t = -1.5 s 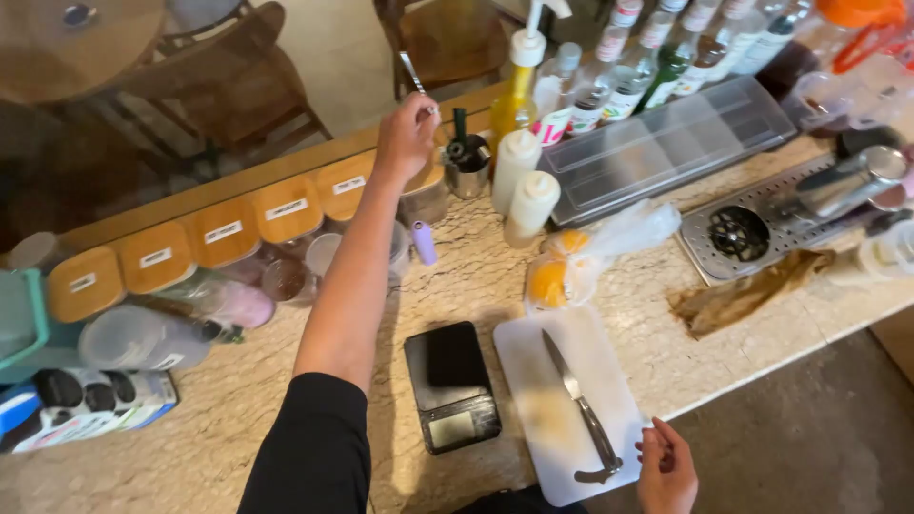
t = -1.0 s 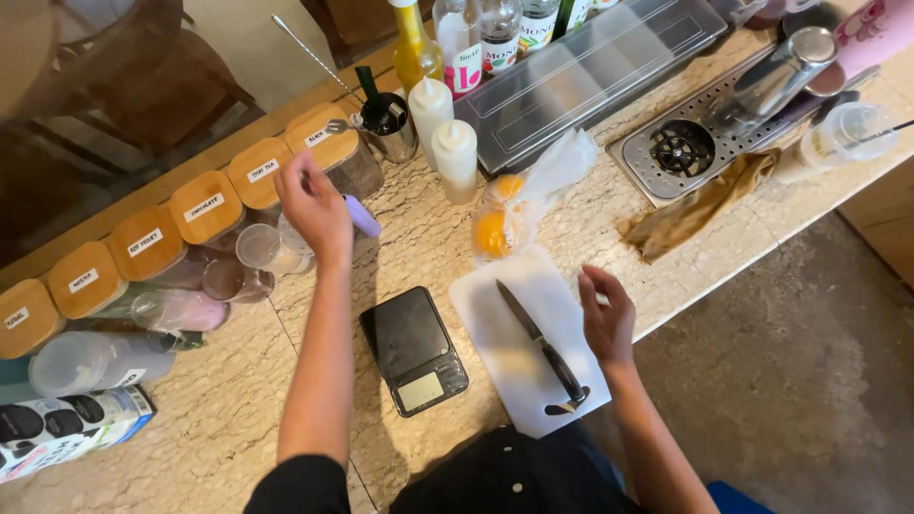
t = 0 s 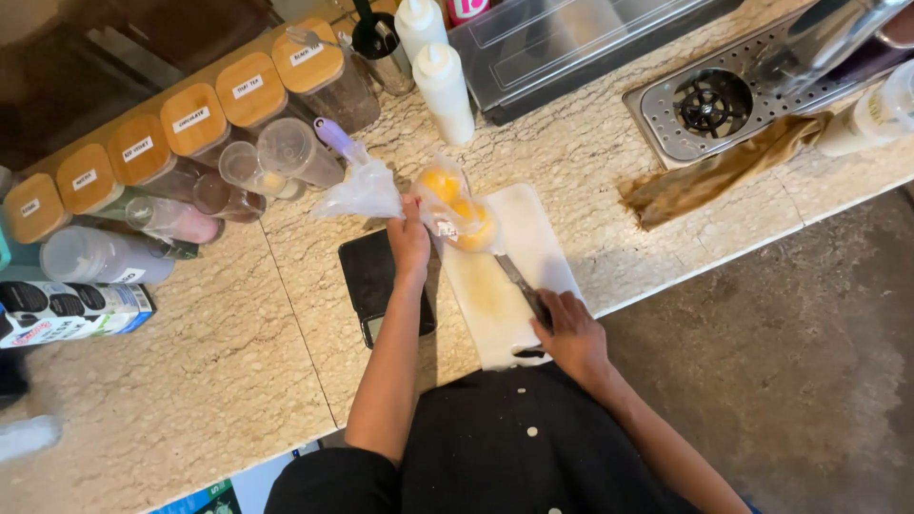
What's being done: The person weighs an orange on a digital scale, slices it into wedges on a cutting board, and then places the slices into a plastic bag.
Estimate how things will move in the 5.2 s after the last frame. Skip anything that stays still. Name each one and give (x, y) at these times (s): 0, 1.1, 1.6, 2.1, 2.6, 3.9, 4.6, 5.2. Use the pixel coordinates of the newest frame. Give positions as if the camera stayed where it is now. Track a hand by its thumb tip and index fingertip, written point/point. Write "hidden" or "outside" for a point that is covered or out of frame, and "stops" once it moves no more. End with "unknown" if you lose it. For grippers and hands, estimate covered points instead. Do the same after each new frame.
black-handled knife: (526, 291) (488, 238) (475, 218) (585, 202) (575, 199) stops
clear plastic bag: (407, 197) (428, 219) (417, 229) (447, 202) (444, 210) (462, 211) (472, 233) (454, 224)
orange: (440, 187) (435, 183) (455, 185) (454, 184) (451, 194) (457, 194) (451, 187) (380, 273)
orange: (470, 226) (486, 207) (471, 239) (478, 220) (477, 219) (502, 211) (493, 210) (456, 190)
left hand: (408, 198)/(423, 199) (444, 221)/(433, 203) (416, 234)/(416, 228) (466, 223)/(461, 200) (427, 223)/(422, 207) (479, 230)/(490, 205) (441, 194)/(426, 170) (390, 279)/(349, 258)
right hand: (534, 323)/(542, 296) (502, 257)/(508, 253) (494, 236)/(495, 234) (597, 233)/(609, 214) (462, 235)/(452, 221) (505, 219)/(523, 201) (533, 209)/(538, 214) (485, 195)/(473, 190)

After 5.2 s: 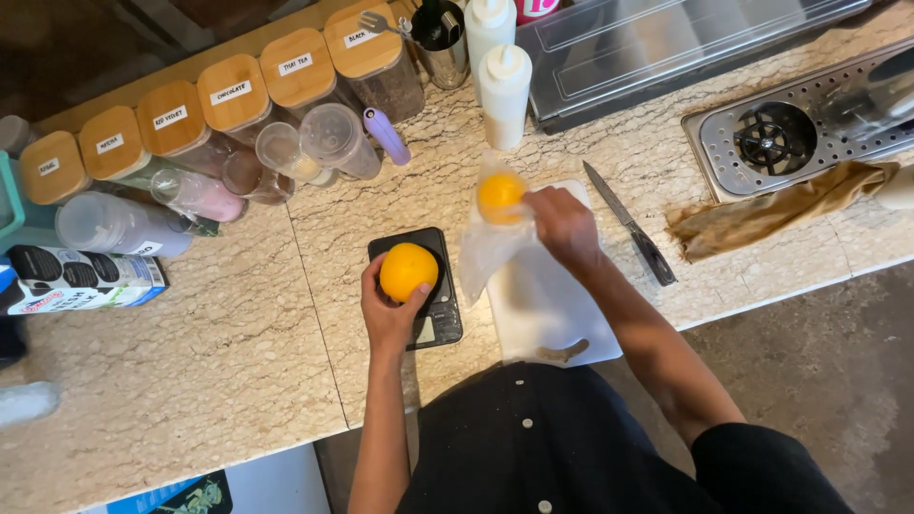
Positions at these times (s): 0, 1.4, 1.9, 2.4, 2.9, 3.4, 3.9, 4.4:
black-handled knife: (631, 226) (629, 247) (594, 248) (561, 266) (556, 267) (559, 264) (563, 259) (559, 256)
clear plastic bag: (494, 231) (666, 143) stops
orange: (408, 271) (525, 256) (541, 254) (543, 247) stops
orange: (501, 197) (693, 132) stops
left hand: (430, 285)/(386, 257) (535, 294)/(505, 230) (543, 295)/(530, 227) (542, 271)/(536, 232) stops
right hand: (533, 206)/(520, 200) (625, 281)/(640, 262) (601, 285)/(605, 263) (572, 310)/(567, 278) (563, 311)/(557, 272) (559, 309)/(560, 269) (561, 303)/(562, 264) (558, 299)/(558, 261)

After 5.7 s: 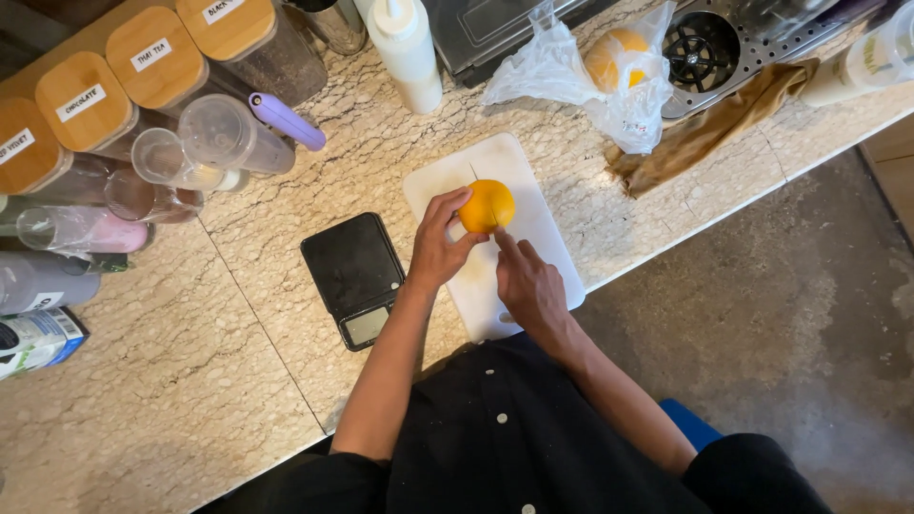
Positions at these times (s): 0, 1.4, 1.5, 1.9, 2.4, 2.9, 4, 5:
black-handled knife: (496, 221) (494, 220) (497, 232) (493, 229) (499, 237) (512, 265) (492, 244) (527, 235)
orange: (486, 207) (485, 201) (482, 198) (477, 198) (455, 200) (441, 204) (424, 207) (441, 236)
left hand: (491, 235)/(472, 192) (489, 228)/(463, 178) (486, 225)/(460, 178) (477, 223)/(452, 177) (438, 201)/(438, 177) (415, 201)/(433, 188) (390, 198)/(427, 209) (417, 219)/(442, 208)
right hand: (503, 257)/(498, 228) (494, 251)/(498, 234) (500, 265)/(505, 249) (499, 261)/(500, 243) (504, 260)/(506, 250) (518, 295)/(525, 278) (501, 273)/(502, 247) (532, 273)/(539, 247)

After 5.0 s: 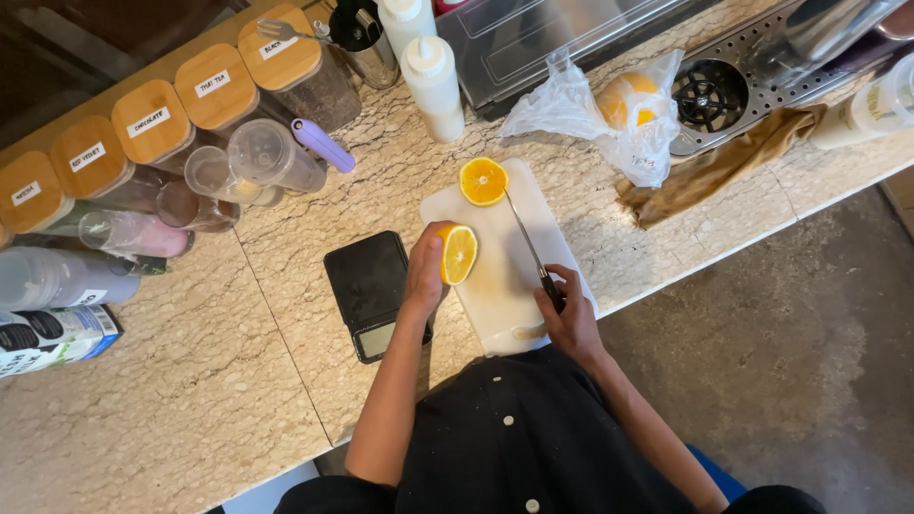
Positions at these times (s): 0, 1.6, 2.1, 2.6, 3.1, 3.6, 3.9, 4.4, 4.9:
black-handled knife: (537, 257) hidden (555, 278) (494, 265) (489, 270) (490, 273) (485, 267) (485, 249) (498, 238)
orange: (456, 253) hidden (510, 239) (486, 242) (484, 245) (483, 244) (482, 245) (488, 242) (499, 243)

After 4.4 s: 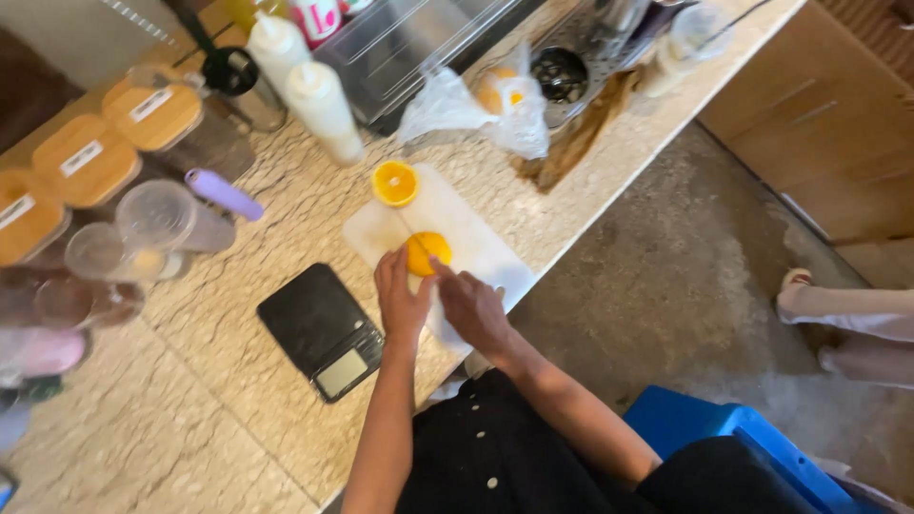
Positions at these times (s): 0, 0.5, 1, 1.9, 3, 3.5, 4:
black-handled knife: (427, 257) (437, 243) (435, 257) (445, 275) (469, 293) (449, 309) (444, 307)
orange: (427, 253) (438, 249) (430, 252) (426, 254) (415, 282) stops
left hand: (435, 276)/(405, 248) (436, 274)/(412, 244) (442, 277)/(407, 248) (438, 275)/(401, 246) (420, 286)/(403, 255) (437, 302)/(404, 263) (435, 302)/(400, 265)
right hand: (442, 286)/(432, 264) (450, 286)/(445, 260) (451, 289)/(444, 272) (458, 307)/(449, 284) (479, 319)/(476, 293) (466, 339)/(455, 310) (464, 340)/(450, 310)

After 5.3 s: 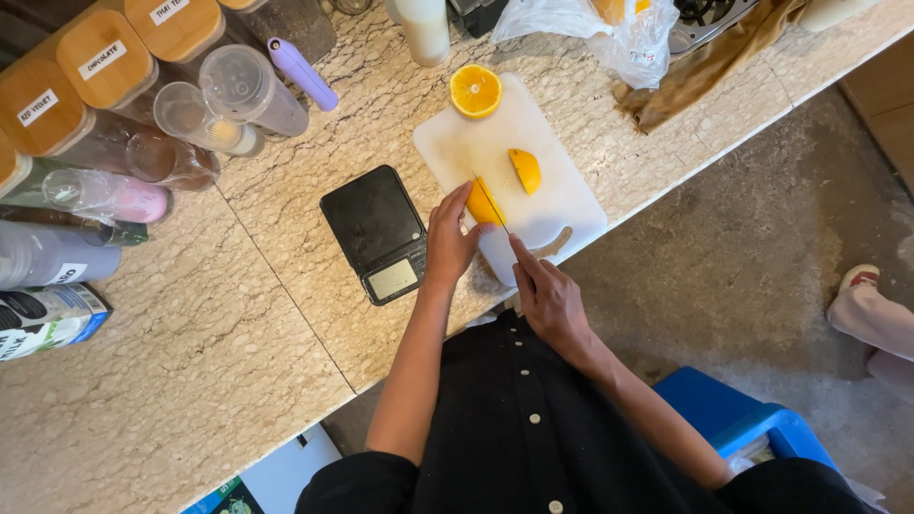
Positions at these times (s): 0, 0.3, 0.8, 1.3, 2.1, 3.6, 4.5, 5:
black-handled knife: (507, 231) (506, 228) (508, 233) (503, 223) (496, 210) (522, 254) (555, 263) (552, 269)
orange: (484, 204) (484, 203) (485, 205) (484, 202) (484, 201) (452, 230) (412, 230) (416, 237)
left hand: (497, 227)/(469, 184) (497, 228)/(469, 183) (495, 227)/(470, 184) (497, 225)/(469, 184) (497, 226)/(468, 182) (455, 270)/(419, 192) (411, 282)/(396, 197) (393, 273)/(406, 206)
right hand: (520, 268)/(512, 234) (520, 267)/(513, 233) (520, 266)/(514, 235) (515, 257)/(509, 227) (508, 248)/(505, 219) (533, 284)/(530, 254) (570, 295)/(568, 276) (565, 299)/(562, 278)

